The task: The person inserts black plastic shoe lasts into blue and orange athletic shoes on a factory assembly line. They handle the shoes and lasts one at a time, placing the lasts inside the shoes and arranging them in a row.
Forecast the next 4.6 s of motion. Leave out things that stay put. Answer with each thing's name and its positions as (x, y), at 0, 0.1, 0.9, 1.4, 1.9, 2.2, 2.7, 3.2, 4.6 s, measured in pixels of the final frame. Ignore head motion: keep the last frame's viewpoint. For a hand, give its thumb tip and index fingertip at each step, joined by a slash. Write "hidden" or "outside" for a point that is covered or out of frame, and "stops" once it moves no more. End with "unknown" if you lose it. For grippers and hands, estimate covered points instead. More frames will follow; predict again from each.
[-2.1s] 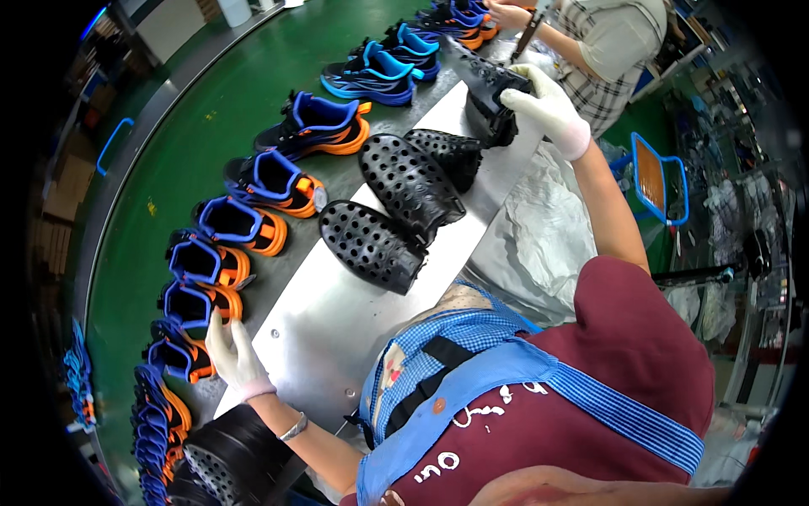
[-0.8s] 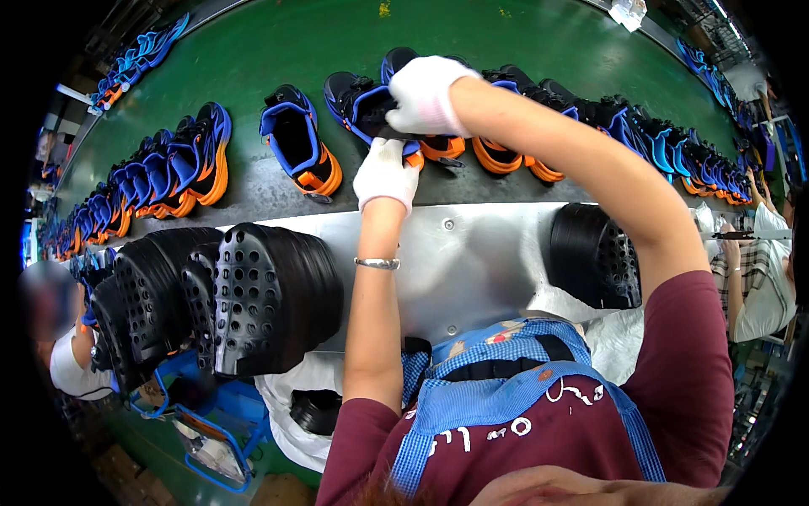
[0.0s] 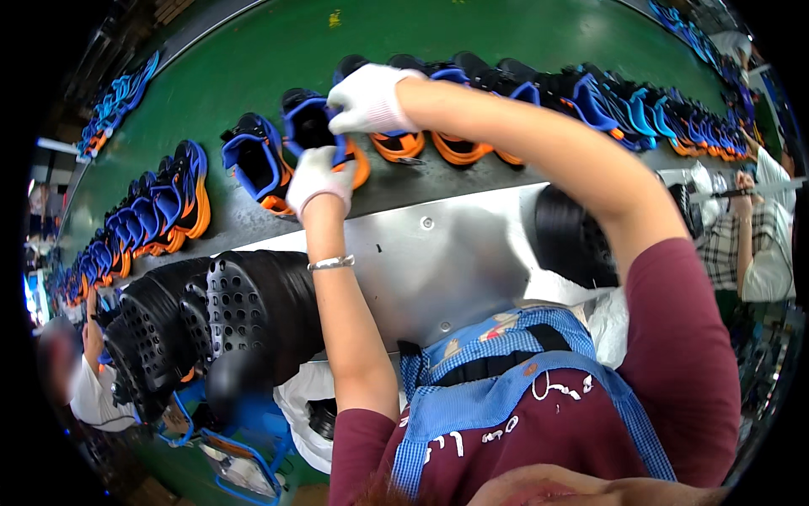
black perforated shoe last: (672, 221) (672, 221) (672, 221) (670, 226) (681, 234) (726, 232) (493, 237) (428, 142) hidden
blue and orange athletic shoe: (321, 137) (309, 137) (269, 161) stops
blue and orange athletic shoe: (386, 124) (386, 124) (383, 122) (367, 111) (367, 111) (367, 111) (367, 111) (367, 111) (339, 129)
left hand: (347, 163)/(333, 158) (322, 161)/(305, 144) (419, 147)/(403, 135) (409, 164)/(397, 133) (404, 177)/(394, 155) (429, 156)/(416, 130) (407, 165)/(439, 141) (417, 155)/(408, 140) (378, 160)/(363, 151)
right hand: (343, 127)/(350, 112) (410, 103)/(411, 83) (643, 233)/(653, 210) (642, 234)/(648, 214) (650, 241)/(661, 230) (681, 228)/(693, 215) (518, 238)/(508, 181) (450, 145)/(478, 123) (532, 103)/(530, 87)

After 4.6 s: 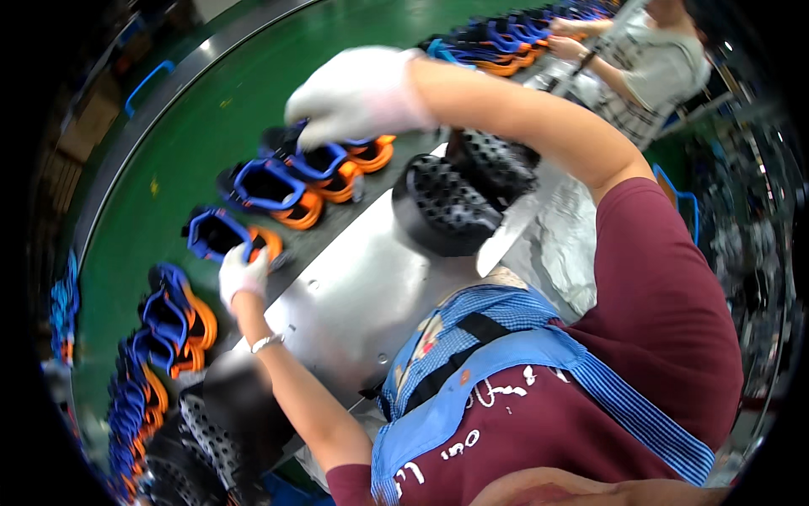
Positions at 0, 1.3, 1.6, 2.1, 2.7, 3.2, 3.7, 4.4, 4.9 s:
black perforated shoe last: hidden (539, 118) (558, 103) (347, 231) (267, 210) hidden hidden hidden hidden
blue and orange athletic shoe: (230, 238) (203, 269) stops
blue and orange athletic shoe: (269, 192) (269, 192) (269, 192) (269, 192) (269, 192) (234, 215) (234, 216) (222, 237) (204, 261)
left hand: (264, 249)/(252, 248) (280, 259)/(265, 246) (280, 259)/(266, 247) (332, 239)/(317, 187) (275, 232)/(268, 224) (294, 225)/(287, 224) (289, 228)/(287, 233) (259, 247)/(239, 235) (301, 250)/(287, 241)
right hand: (316, 138)/(318, 122) (553, 139)/(562, 123) (571, 129)/(582, 114) (421, 241)/(397, 199) (287, 206)/(297, 184) (247, 220)/(255, 210) (238, 233)/(240, 226) (547, 151)/(547, 132) (534, 170)/(537, 147)

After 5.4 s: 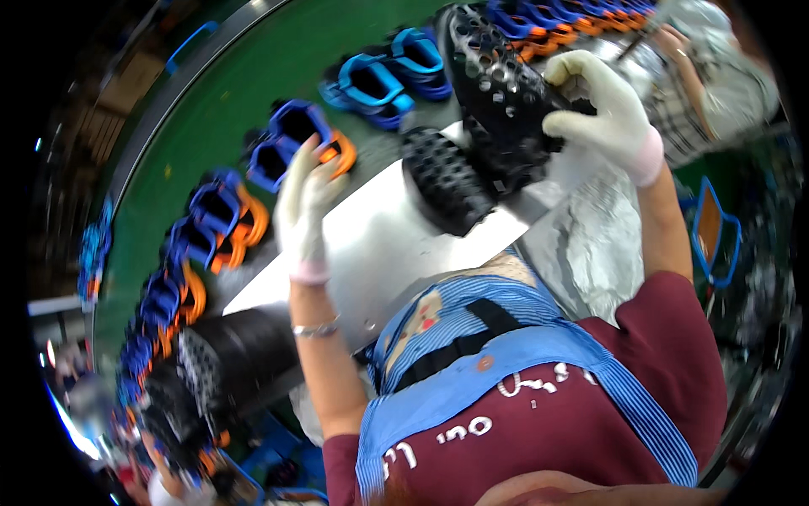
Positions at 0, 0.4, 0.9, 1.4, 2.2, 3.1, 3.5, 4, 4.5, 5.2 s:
black perforated shoe last: (496, 82) (265, 226) (274, 179) hidden hidden hidden hidden hidden hidden hidden
black perforated shoe last: (574, 94) (574, 94) hidden hidden hidden (569, 98) (586, 95) (579, 85) (381, 137) (275, 170)
blue and orange athletic shoe: (272, 162) (272, 162) (272, 162) (267, 168) (261, 184) (229, 214) stops
left hand: (312, 175)/(311, 147) (214, 224)/(230, 194) (281, 207)/(271, 188) (297, 186)/(291, 181) (293, 194)/(288, 205) (277, 219)/(259, 200) (288, 214)/(275, 194) (299, 215)/(289, 199) (349, 166)/(352, 115) (282, 188)/(285, 184)
right hand: (543, 125)/(549, 81) (307, 237)/(297, 193) (288, 175)/(313, 141) (276, 175)/(281, 163) (276, 144)/(290, 126) (581, 121)/(590, 103) (595, 118)/(607, 106) (594, 114)/(606, 102) (459, 179)/(445, 127) (278, 172)/(301, 149)

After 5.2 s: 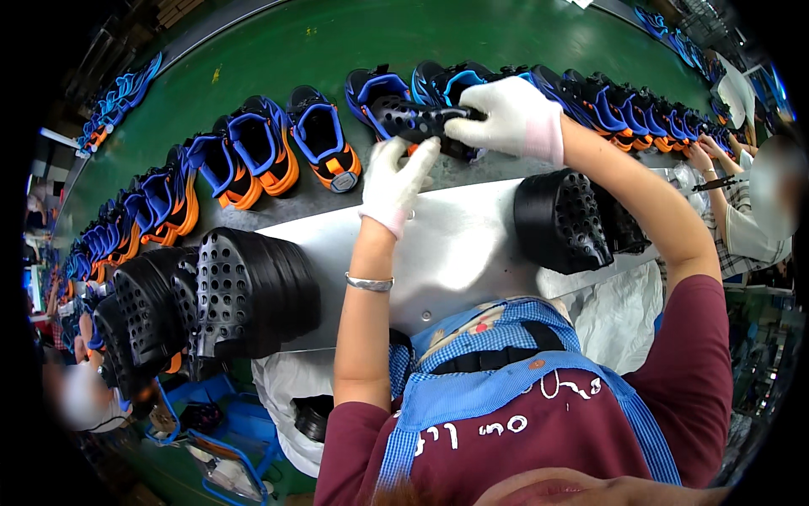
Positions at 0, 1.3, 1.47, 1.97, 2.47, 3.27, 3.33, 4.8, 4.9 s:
black perforated shoe last: hidden hidden hidden (672, 203) (644, 189) (551, 156) (519, 155) hidden hidden
blue and orange athletic shoe: (380, 105) (375, 120) (372, 126) (330, 126) stops
black and turquoise athletic shoe: (436, 87) (436, 87) (436, 87) (436, 87) (435, 106) (450, 124) (450, 124) (398, 113) (401, 111)
left hand: (431, 145)/(423, 141) (430, 165)/(409, 164) (409, 157)/(396, 163) (450, 148)/(439, 109) (480, 145)/(463, 134) (513, 111)/(537, 118) (489, 113)/(513, 115) (448, 157)/(443, 154) (449, 156)/(443, 153)
right hand: (453, 130)/(480, 123) (376, 124)/(377, 117) (408, 120)/(418, 106) (659, 222)/(662, 207) (633, 231)/(637, 209) (599, 214)/(603, 172) (571, 202)/(568, 158) (419, 116)/(422, 111) (416, 112)/(420, 108)

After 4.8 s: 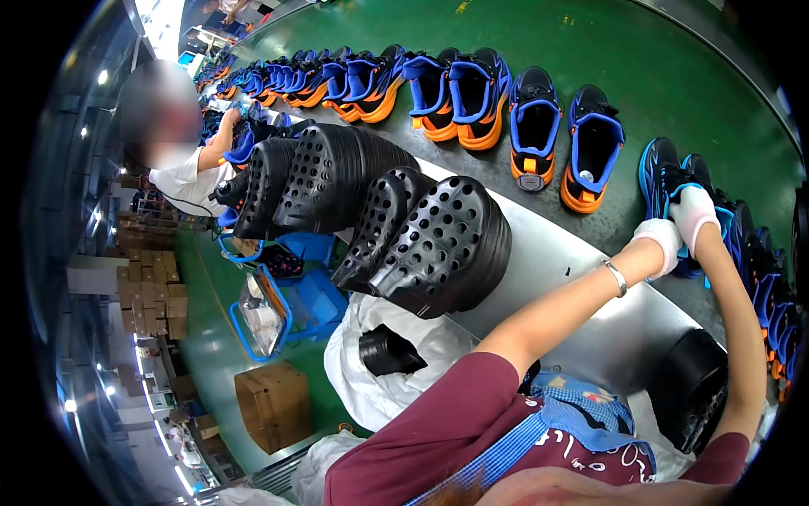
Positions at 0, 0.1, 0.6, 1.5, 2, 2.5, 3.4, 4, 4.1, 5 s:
black perforated shoe last: hidden hidden hidden (735, 415) (735, 415) (740, 413) (659, 281) (664, 214) (664, 195) hidden
black and turquoise athletic shoe: (661, 187) (664, 186) (663, 187) (636, 172) (589, 157) stops
black and turquoise athletic shoe: (708, 202) (708, 202) (708, 202) (708, 202) (708, 202) (708, 202) (708, 202) (708, 202) (632, 158) (617, 154)
left hand: (669, 258)/(667, 250) (670, 258)/(667, 249) (666, 257)/(665, 244) (662, 259)/(677, 231) (661, 272)/(671, 249) (645, 264)/(648, 245) (669, 270)/(681, 257) (642, 233)/(646, 205) (643, 226)/(646, 205) (640, 220)/(632, 210)
right hand: (674, 204)/(677, 200) (673, 198)/(677, 196) (674, 201)/(677, 198) (730, 451)/(738, 450) (730, 425)/(748, 420) (739, 429)/(748, 426) (668, 342)/(691, 316) (685, 229)/(699, 245) (678, 205)/(696, 224) (639, 189)/(635, 176)

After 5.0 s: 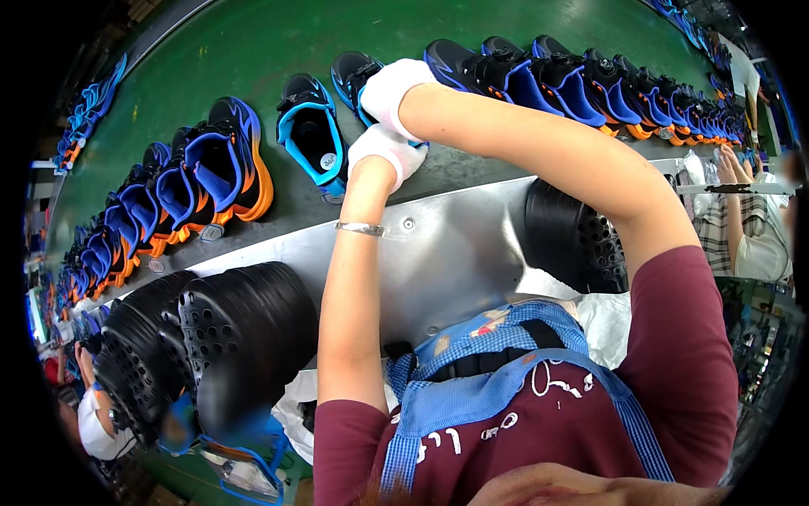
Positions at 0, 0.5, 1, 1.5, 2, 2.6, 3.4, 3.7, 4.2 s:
black perforated shoe last: (658, 217) (658, 217) (658, 217) (658, 217) (660, 213) (669, 225) (533, 137) hidden hidden
black and turquoise athletic shoe: (365, 99) (371, 97) (389, 102) (378, 114) stops
blue and orange athletic shoe: (470, 72) (470, 72) (470, 72) (466, 96) (467, 94) (570, 134) (472, 108) (472, 100) (459, 105)
left hand: (424, 141)/(411, 137) (424, 145)/(408, 145) (428, 133)/(412, 104) (525, 128)/(509, 117) (514, 95)/(494, 102) (622, 146)/(607, 115) (498, 167)/(486, 144) (501, 152)/(492, 140) (501, 165)/(478, 163)
right hand: (400, 116)/(390, 107) (395, 109)/(392, 98) (698, 188)/(695, 179) (643, 234)/(654, 215) (648, 239)/(661, 222) (664, 246)/(683, 207) (544, 130)/(563, 116) (504, 114)/(507, 108) (473, 114)/(464, 100)

